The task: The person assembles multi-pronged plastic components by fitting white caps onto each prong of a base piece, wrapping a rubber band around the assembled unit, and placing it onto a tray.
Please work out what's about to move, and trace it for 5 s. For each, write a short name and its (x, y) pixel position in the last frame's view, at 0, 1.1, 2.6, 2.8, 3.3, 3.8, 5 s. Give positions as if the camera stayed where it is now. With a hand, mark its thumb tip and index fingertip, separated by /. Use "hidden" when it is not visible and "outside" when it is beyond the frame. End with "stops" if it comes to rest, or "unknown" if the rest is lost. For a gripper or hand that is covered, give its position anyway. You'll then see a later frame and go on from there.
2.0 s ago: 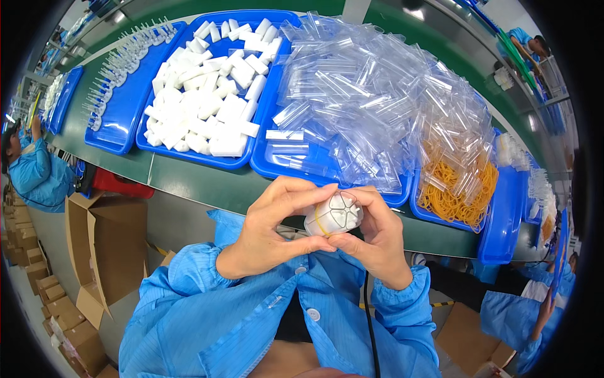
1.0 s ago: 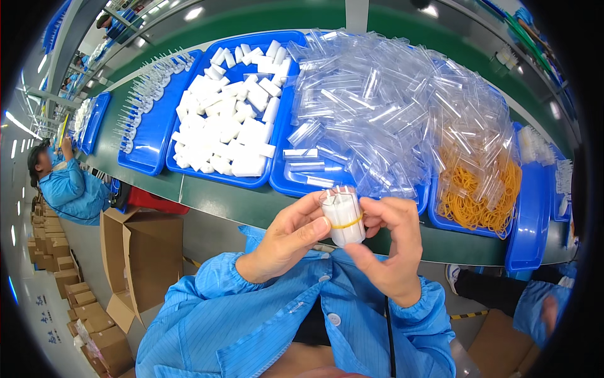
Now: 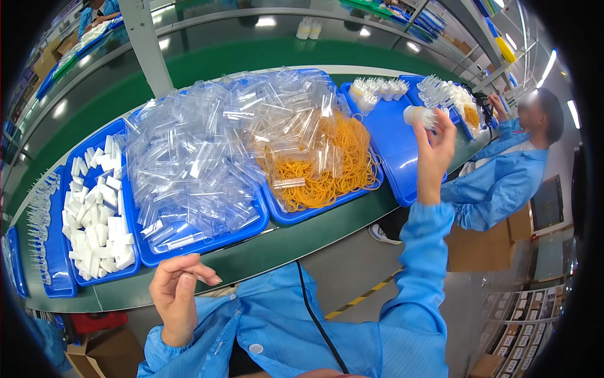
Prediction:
multi-pronged plastic base: hidden hidden (123, 272) (143, 283) (152, 285) (142, 282) (132, 267)
white plastic cap: hidden hidden (107, 203) (128, 218) (148, 250) (142, 275) (132, 253)
left hand: (187, 274)/(194, 255) (96, 263)/(91, 250) (135, 285)/(118, 283) (154, 300)/(137, 294) (161, 300)/(146, 295) (151, 290)/(132, 290) (144, 280)/(127, 278)
right hand: (417, 121)/(435, 108) (422, 102)/(422, 82) (106, 197)/(99, 189) (121, 211)/(123, 196) (141, 239)/(140, 226) (147, 269)/(134, 262) (121, 181)/(115, 174)

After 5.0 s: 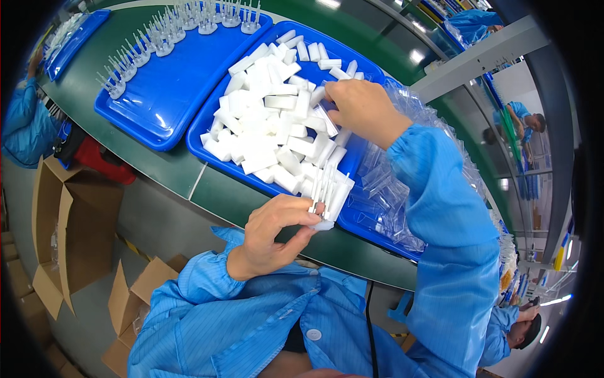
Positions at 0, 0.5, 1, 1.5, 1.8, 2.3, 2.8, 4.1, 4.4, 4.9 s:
multi-pronged plastic base: (323, 208) (323, 208) (322, 208) (345, 194) (341, 192) (353, 222) (338, 206) (327, 200) (328, 201) (342, 213)
white plastic cap: (341, 198) (340, 198) (336, 198) (349, 206) (357, 211) (369, 219) (356, 200) (340, 193) (343, 194) (355, 209)
white plastic cap: hidden hidden (350, 89) (355, 191) (357, 196) (386, 192) (347, 191) (331, 192) (334, 193) hidden
white plastic cap: hidden hidden (334, 118) (334, 118) (334, 118) (334, 118) (334, 118) hidden (344, 100) (363, 177)
left hand: (313, 224)/(314, 215) (314, 224)/(315, 215) (310, 222)/(314, 214) (334, 208)/(340, 193) (331, 208)/(340, 194) (336, 237)/(353, 230) (321, 220)/(324, 209) (310, 213)/(319, 208) (315, 213)/(320, 208) (326, 225)/(340, 225)
right hand: (336, 108)/(333, 96) (306, 94)/(294, 87) (354, 92)/(341, 79) (349, 208)/(352, 174) (364, 203)/(354, 178) (403, 187)/(404, 166) (374, 215)/(376, 204) (331, 110)/(333, 99) (347, 92)/(343, 81) (375, 170)/(374, 155)

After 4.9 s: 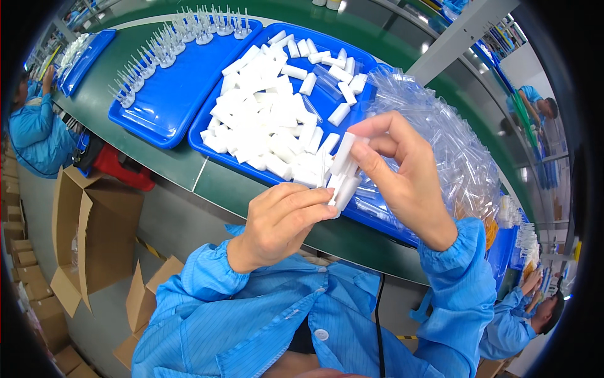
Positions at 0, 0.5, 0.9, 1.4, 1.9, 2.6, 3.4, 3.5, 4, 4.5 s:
multi-pronged plastic base: (334, 197) (343, 205) (344, 209) (329, 207) (317, 175) (321, 175) (332, 192) (334, 194) (337, 202) (310, 193)
white plastic cap: (347, 192) (356, 203) (359, 210) hidden hidden hidden hidden hidden hidden hidden
white plastic cap: (343, 154) (360, 164) (369, 185) hidden hidden hidden hidden hidden hidden hidden
white plastic cap: (308, 83) (308, 83) (308, 83) (308, 83) hidden hidden (362, 148) (358, 162) (346, 207) hidden
left hand: (320, 211)/(330, 207) (325, 219)/(336, 211) (329, 225)/(341, 218) (314, 216)/(313, 206) (303, 196)/(321, 191) (303, 198)/(324, 190) (317, 218)/(332, 214) (317, 220)/(336, 215) (323, 222)/(337, 214) (303, 212)/(293, 203)
right hand: (357, 147)/(357, 133) (378, 153)/(378, 153) (388, 176)/(383, 164) (346, 212)/(338, 194) (304, 84)/(318, 77) (319, 93)/(316, 76) (370, 140)/(368, 125) (369, 156)/(367, 139) (360, 204)/(357, 194) (326, 174)/(318, 152)

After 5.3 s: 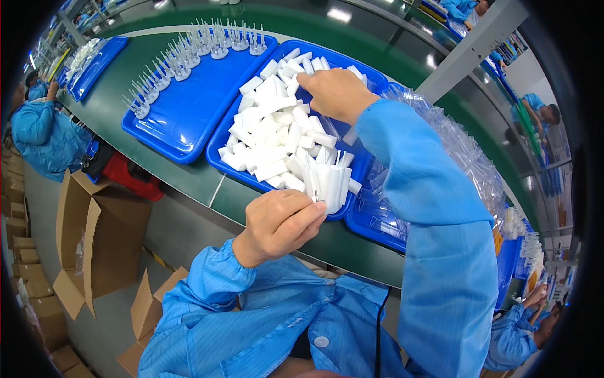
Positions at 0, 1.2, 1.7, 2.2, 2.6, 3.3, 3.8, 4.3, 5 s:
multi-pronged plastic base: (327, 191) (366, 235) (397, 236) (386, 221) (385, 217) (394, 226) (399, 245) (405, 254) (403, 254)
left hand: (315, 208)/(323, 205) (338, 248)/(356, 243) (362, 240)/(368, 229) (368, 230)/(359, 210) (364, 220)/(366, 208) (364, 236)/(359, 215) (368, 256)/(387, 255) (380, 267)/(401, 255) (375, 264)/(389, 260)
right hand: (317, 99)/(308, 85) (387, 231)/(388, 213) (415, 237)/(416, 204) (425, 249)/(438, 223) (428, 232)/(435, 197) (413, 239)/(412, 228) (409, 258)/(413, 228) (420, 259)/(419, 245) (420, 260)/(418, 250)

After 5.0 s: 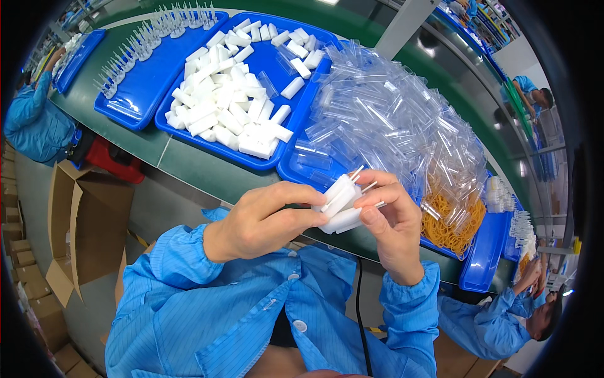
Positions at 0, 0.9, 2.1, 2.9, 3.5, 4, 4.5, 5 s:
multi-pronged plastic base: (340, 206) (326, 206) (276, 169) (300, 186) (307, 188) (305, 191) (306, 189) (316, 199)
clear plastic sleeve: hidden hidden hidden (350, 154) (336, 172) (329, 183) (329, 188) (330, 201)
left hand: (311, 219)/(322, 212) (321, 240)/(330, 206) (274, 184)/(273, 159) (300, 201)/(302, 179) (308, 208)/(308, 183) (304, 201)/(308, 185) (306, 206)/(311, 182) (302, 225)/(302, 202)
right hand: (362, 214)/(359, 202) (343, 209)/(344, 198) (334, 174)/(332, 172) (359, 153)/(360, 132) (340, 173)/(350, 151) (333, 184)/(341, 166) (333, 188)/(339, 167) (329, 203)/(344, 173)

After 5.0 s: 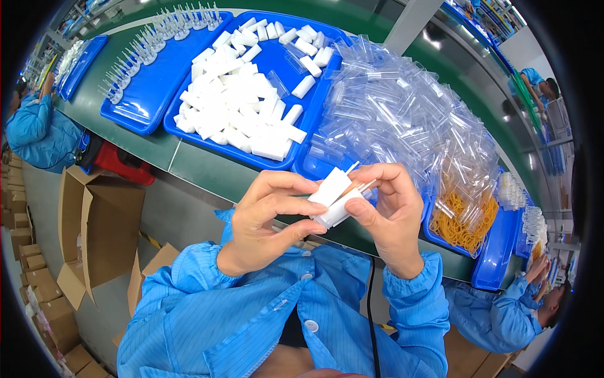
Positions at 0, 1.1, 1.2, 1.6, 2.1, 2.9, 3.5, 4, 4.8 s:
multi-pronged plastic base: (333, 200) (332, 196) (333, 197) (311, 173) (326, 183) (336, 197) (334, 203) (340, 203) (351, 203)
clear plastic sleeve: hidden hidden hidden hidden hidden (375, 195) (355, 205) (363, 202) (373, 202)
left hand: (318, 227)/(318, 204) (315, 218)/(320, 187) (323, 221)/(331, 188) (306, 198)/(304, 167) (319, 209)/(324, 181) (332, 212)/(340, 189) (337, 211)/(338, 197) (340, 213)/(347, 193) (326, 223)/(334, 205)
right hand: (346, 204)/(360, 174) (348, 218)/(358, 185) (346, 220)/(356, 189) (415, 197)/(420, 177) (367, 193)/(367, 177) (368, 180)/(388, 173) (361, 189)/(380, 185) (364, 185)/(385, 181) (391, 185)/(399, 171)

